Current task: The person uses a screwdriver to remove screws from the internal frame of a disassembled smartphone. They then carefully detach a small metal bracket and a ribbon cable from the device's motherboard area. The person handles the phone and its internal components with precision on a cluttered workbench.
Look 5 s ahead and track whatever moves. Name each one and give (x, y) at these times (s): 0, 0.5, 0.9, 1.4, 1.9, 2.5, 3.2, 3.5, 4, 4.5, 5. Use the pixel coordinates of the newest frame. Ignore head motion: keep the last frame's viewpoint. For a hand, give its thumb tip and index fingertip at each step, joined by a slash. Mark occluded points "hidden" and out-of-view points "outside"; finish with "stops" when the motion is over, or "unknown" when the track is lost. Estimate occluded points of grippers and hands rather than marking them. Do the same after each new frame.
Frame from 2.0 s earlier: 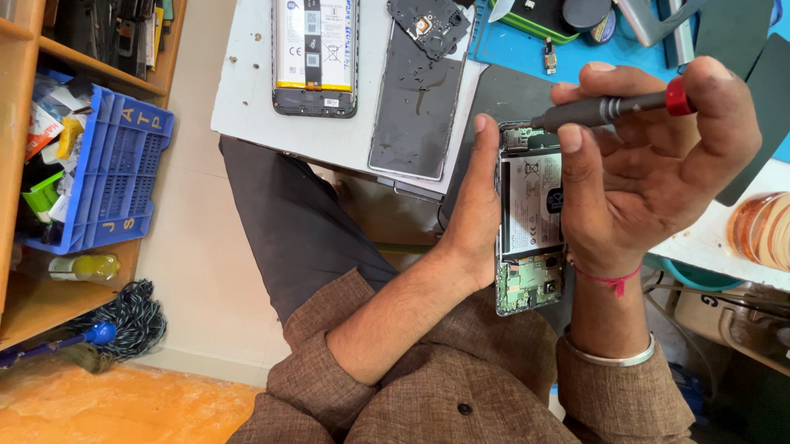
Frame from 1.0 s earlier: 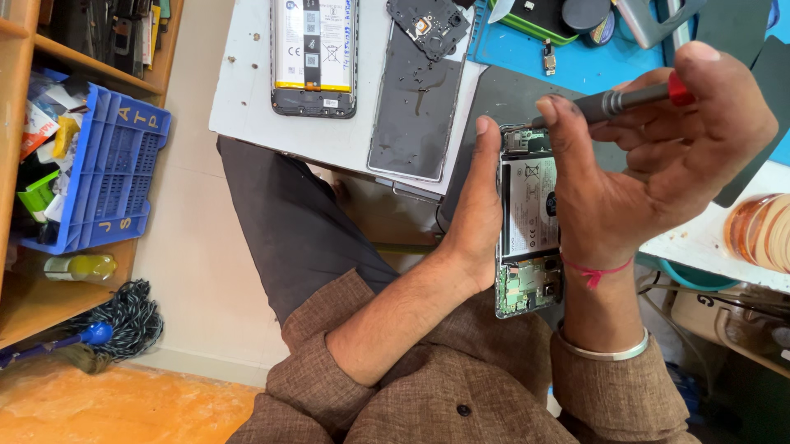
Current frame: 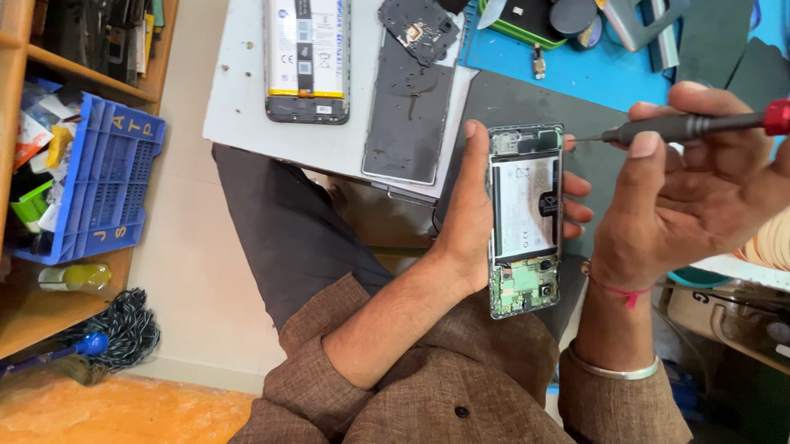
opened smartphone with grey battery and green motherboard: (525, 220) (525, 219) (527, 220) (526, 218) (524, 219) (527, 219) (525, 221) (523, 222) (525, 220) (524, 221) (546, 184)
grey precision screwdriver with red cap: (685, 127) (676, 121) (678, 121) (663, 113) (652, 109) (655, 102) (655, 103) (663, 113) (725, 93) (623, 139) (622, 141)
left hand: (464, 126)/(571, 143) (462, 127)/(573, 140) (465, 127)/(576, 142) (468, 127)/(573, 138) (466, 125)/(570, 136) (467, 125)/(573, 138) (465, 126)/(573, 139) (463, 127)/(573, 140) (465, 127)/(572, 141) (462, 127)/(575, 140) (469, 101)/(567, 74)
right hand: (630, 148)/(772, 119) (637, 143)/(770, 120) (632, 141)/(767, 121) (625, 132)/(747, 97) (646, 117)/(725, 90) (635, 126)/(748, 69) (612, 121)/(740, 80) (622, 129)/(744, 82) (671, 127)/outside (613, 150)/(635, 139) (640, 203)/(546, 190)

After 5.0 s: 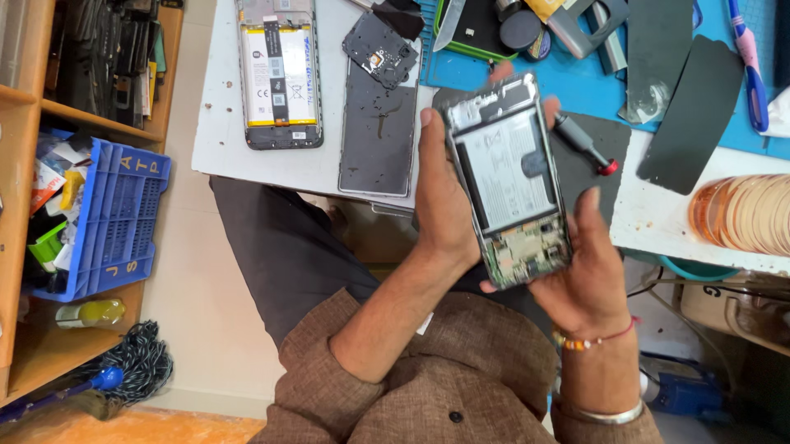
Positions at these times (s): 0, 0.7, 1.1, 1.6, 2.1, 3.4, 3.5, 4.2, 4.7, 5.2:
opened smartphone with grey battery and green motherboard: (507, 183) (469, 151) (450, 156) (495, 116) (542, 107) (491, 151) (491, 155) (523, 140) (482, 150) (528, 136)
left hand: (425, 112)/(513, 81) (342, 82)/(397, 46) (371, 78)/(416, 36) (371, 89)/(414, 47) (311, 94)/(379, 50) (458, 41)/(461, 25) (421, 35)/(439, 30) (395, 121)/(391, 109) (403, 41)/(461, 12) (417, 54)/(471, 24)
right hand: (599, 194)/(511, 188) (494, 225)/(495, 160) (455, 226)/(469, 162) (466, 208)/(496, 140) (586, 173)/(544, 130) (564, 163)/(493, 172) (567, 165)/(489, 169) (623, 161)/(529, 133) (486, 226)/(522, 148) (593, 170)/(520, 146)

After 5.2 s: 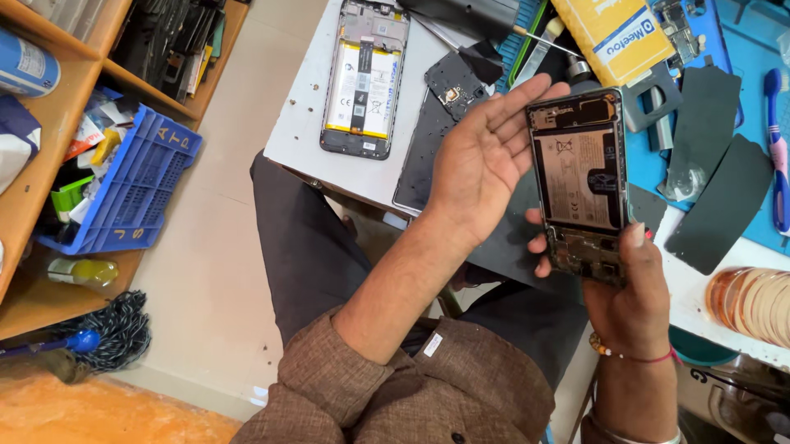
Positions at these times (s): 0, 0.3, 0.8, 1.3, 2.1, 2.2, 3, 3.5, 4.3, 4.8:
opened smartphone with grey battery and green motherboard: (581, 185) (590, 184) (591, 178) (587, 193) (563, 189) (565, 187) (546, 191) (574, 224) (540, 249) (544, 252)
grey precision screwdriver with red cap: (623, 198) (623, 198) (623, 198) (623, 198) (623, 198) (623, 198) (623, 198) (628, 199) (635, 200) (659, 211)
left hand: (496, 95)/(546, 80) (450, 99)/(478, 81) (462, 116)/(478, 88) (537, 137)/(530, 113) (529, 132)/(522, 134) (535, 130)/(525, 131) (506, 117)/(520, 143) (504, 136)/(562, 135) (502, 146)/(584, 167) (507, 152)/(587, 169)
right hand: (642, 225)/(569, 193) (657, 220)/(576, 184) (658, 216)/(576, 178) (650, 237)/(574, 194) (572, 258)/(568, 200) (572, 259)/(567, 201) (554, 256)/(568, 197) (643, 251)/(555, 220) (648, 215)/(668, 219) (683, 219)/(718, 201)

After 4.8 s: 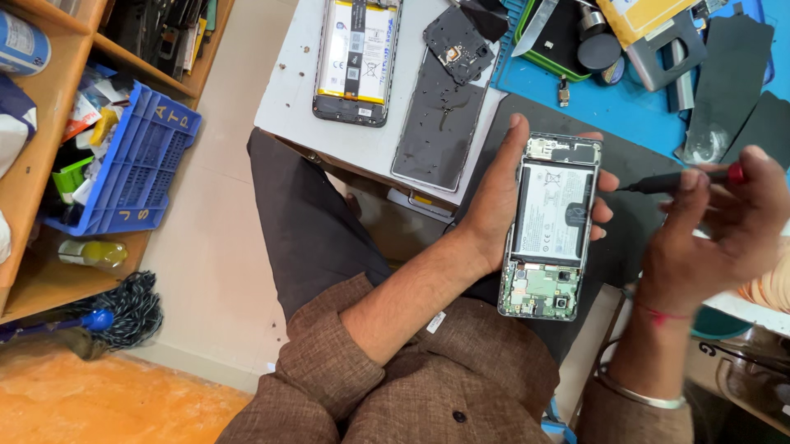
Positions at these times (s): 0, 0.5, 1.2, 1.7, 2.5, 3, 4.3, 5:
opened smartphone with grey battery and green motherboard: (551, 227) (556, 231) (555, 233) (556, 232) (552, 231) (553, 231) (441, 319) (409, 325)
grey precision screwdriver with red cap: (676, 181) (673, 128) (636, 127) (628, 132) (620, 136) (616, 170) (525, 149) (482, 157)
left hand: (512, 120)/(599, 138) (518, 121)/(600, 140) (524, 125)/(582, 162) (522, 127)/(591, 151) (519, 125)/(585, 149) (518, 117)/(599, 161) (393, 221)/(488, 228) (365, 231)/(453, 237)
right hand: (702, 189)/(743, 169) (614, 156)/(784, 113) (586, 158)/(719, 116) (606, 152)/(701, 107) (595, 159)/(698, 108) (567, 154)/(571, 142) (488, 153)/(498, 149) (468, 156)/(460, 137)

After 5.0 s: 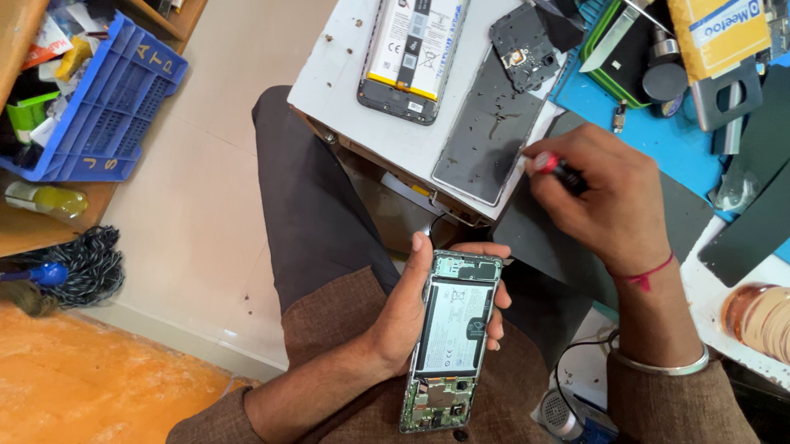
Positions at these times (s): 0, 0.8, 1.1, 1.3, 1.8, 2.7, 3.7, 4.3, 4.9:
opened smartphone with grey battery and green motherboard: (452, 340) (546, 357) (549, 362) (547, 361) (545, 363) (538, 347) (524, 365) (509, 336) (487, 317)
grey precision screwdriver with red cap: (563, 174) (690, 276) (679, 280) (674, 274) (646, 286) (698, 274) (609, 293) (624, 243) (534, 118)
left hand: (415, 233)/(507, 252) (516, 229)/(601, 299) (519, 231)/(595, 310) (522, 235)/(599, 294) (526, 233)/(603, 287) (515, 227)/(594, 260) (553, 263)/(580, 264) (493, 229)/(565, 248) (437, 198)/(551, 233)
right hand: (539, 168)/(535, 146) (719, 288)/outside (699, 286)/outside (687, 285)/(789, 262) (618, 286)/(770, 279) (647, 276)/outside (578, 293)/(593, 281) (573, 241)/(588, 235) (508, 125)/(524, 110)

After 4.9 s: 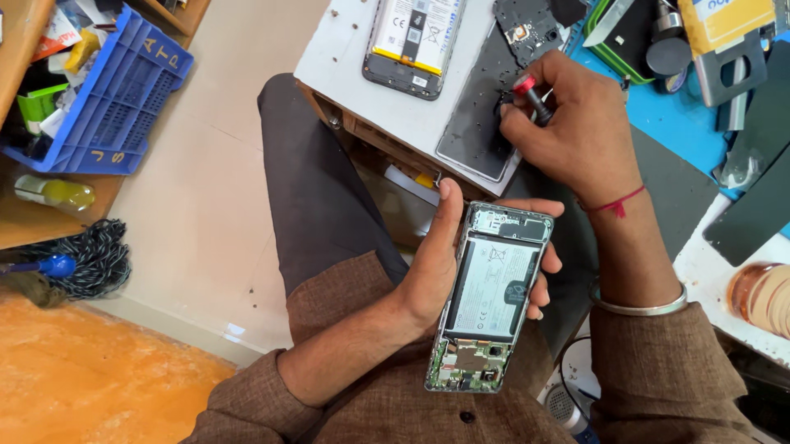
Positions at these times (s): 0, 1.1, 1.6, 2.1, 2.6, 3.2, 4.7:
opened smartphone with grey battery and green motherboard: (489, 297) (512, 320) (513, 321) (514, 322) (519, 301) (532, 309) (520, 284)
grey precision screwdriver with red cap: (536, 102) (575, 265) (569, 271) (569, 275) (654, 292) (598, 306) (548, 325)
left hand: (439, 179)/(553, 214) (502, 226)/(546, 207) (503, 210)/(551, 204) (513, 220)/(563, 218) (508, 233)/(566, 213) (519, 259)/(570, 230) (512, 264)/(545, 208)
right hand: (510, 110)/(526, 95) (520, 245)/(540, 224) (533, 247)/(546, 224) (534, 252)/(546, 232) (592, 255)/(624, 220) (535, 288)/(579, 261) (510, 264)/(534, 269)

